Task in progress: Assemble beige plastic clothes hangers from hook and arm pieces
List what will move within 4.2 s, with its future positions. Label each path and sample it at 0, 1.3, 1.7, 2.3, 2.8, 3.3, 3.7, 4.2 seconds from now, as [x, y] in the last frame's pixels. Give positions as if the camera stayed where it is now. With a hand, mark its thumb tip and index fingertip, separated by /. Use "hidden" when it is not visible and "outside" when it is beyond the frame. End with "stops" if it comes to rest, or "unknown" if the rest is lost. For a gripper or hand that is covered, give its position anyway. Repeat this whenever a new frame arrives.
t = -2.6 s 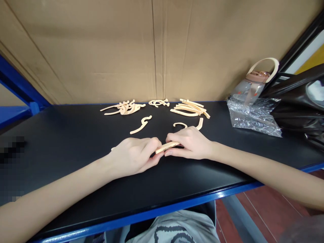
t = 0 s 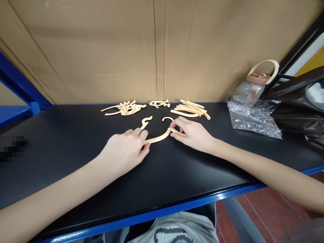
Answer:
beige plastic hanger with hook: [169, 132] [170, 131] [168, 131] [163, 130] [161, 129] [161, 129] [160, 129] [154, 132]
beige notched hanger end piece: [144, 125] [145, 127] [144, 127] [143, 124] [157, 126] [173, 137] [174, 133] [172, 130]
left hand: [146, 142]/[140, 145] [140, 130]/[140, 133] [138, 131]/[140, 132] [137, 128]/[138, 129] [150, 126]/[151, 127] [162, 142]/[164, 138] [160, 145]/[165, 141] [155, 139]/[159, 138]
right hand: [173, 133]/[172, 131] [177, 132]/[183, 134] [179, 134]/[183, 137] [180, 134]/[173, 134] [165, 140]/[165, 129] [170, 125]/[174, 135] [172, 123]/[180, 130] [170, 131]/[174, 126]

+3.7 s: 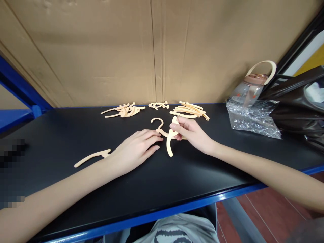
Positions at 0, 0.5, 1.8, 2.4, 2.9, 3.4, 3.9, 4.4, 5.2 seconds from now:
beige plastic hanger with hook: [158, 131] [153, 134] [150, 133] [151, 133] [153, 135] [153, 138] stops
beige notched hanger end piece: [172, 135] [170, 132] [163, 135] [167, 136] [167, 132] [164, 139] [164, 140] [162, 142] [161, 142]
left hand: [159, 147]/[164, 142] [153, 141]/[158, 140] [152, 136]/[153, 139] [156, 140]/[154, 141] [155, 143]/[158, 137] [154, 140]/[155, 140] [155, 141]/[157, 142] stops
right hand: [170, 125]/[178, 131] [168, 133]/[172, 128] [168, 138]/[168, 140] [166, 146]/[167, 142] [167, 137]/[169, 137] [165, 141]/[169, 143] [166, 143]/[165, 144] [165, 144]/[164, 144] [165, 146]/[166, 145]

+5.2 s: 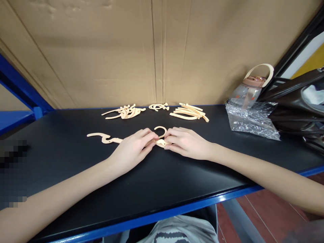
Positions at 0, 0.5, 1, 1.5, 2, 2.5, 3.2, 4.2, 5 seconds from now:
beige plastic hanger with hook: [156, 140] [146, 137] [143, 136] [136, 139] [129, 141] [130, 140] [126, 140] [124, 141] [123, 141]
beige notched hanger end piece: [162, 143] [166, 138] [165, 141] [165, 140] [166, 140] [166, 140] [167, 141] [170, 148] [174, 145]
left hand: [155, 142]/[157, 143] [143, 135]/[147, 136] [157, 146]/[160, 146] [151, 141]/[152, 144] [160, 150]/[161, 152] [160, 146]/[158, 150] [162, 150]/[157, 151] [160, 145]/[156, 147] [162, 148]/[157, 150]
right hand: [166, 147]/[167, 147] [168, 143]/[172, 144] [166, 145]/[171, 145] [167, 146]/[171, 146] [167, 144]/[170, 146] [166, 144]/[171, 147] [166, 146]/[167, 145] [166, 157]/[167, 150] [165, 150]/[169, 151]

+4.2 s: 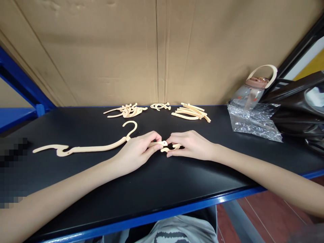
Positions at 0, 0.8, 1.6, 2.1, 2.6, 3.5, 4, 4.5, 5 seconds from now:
beige notched hanger end piece: [172, 147] [176, 144] [175, 143] [170, 140] [170, 144] [170, 147] [170, 146] stops
right hand: [168, 156]/[168, 149] [167, 149]/[171, 151] [167, 146]/[178, 151] [170, 140]/[176, 146] [167, 144]/[173, 147] [166, 154]/[171, 151] stops

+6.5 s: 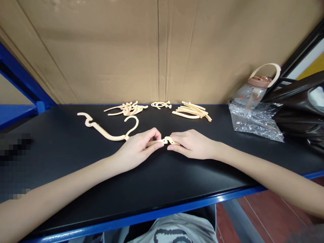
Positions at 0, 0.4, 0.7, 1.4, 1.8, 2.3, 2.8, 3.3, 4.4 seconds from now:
left hand: [164, 143]/[157, 145] [164, 142]/[157, 145] [163, 142]/[157, 144] [163, 143]/[156, 145] [164, 143]/[157, 145] [164, 143]/[156, 146] [162, 142]/[157, 146] [164, 145]/[160, 145] [162, 147]/[164, 148]

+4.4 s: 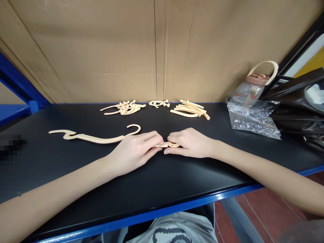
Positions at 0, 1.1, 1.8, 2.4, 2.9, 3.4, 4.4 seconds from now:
beige plastic hanger with hook: [124, 138] [132, 140] [142, 130] [160, 117] [158, 116] [158, 119] [157, 115]
beige notched hanger end piece: [173, 144] [179, 139] [190, 127] [196, 121] [194, 122] [195, 126] [194, 122]
left hand: [159, 147]/[162, 148] [160, 146]/[163, 143] [151, 136]/[155, 131] [134, 126]/[132, 123] [131, 124]/[123, 123] [128, 128]/[116, 131] [123, 126]/[114, 124]
right hand: [164, 153]/[176, 149] [172, 140]/[182, 142] [183, 128]/[191, 128] [190, 122]/[196, 123] [186, 123]/[193, 122] [187, 126]/[194, 124] [187, 122]/[192, 119]

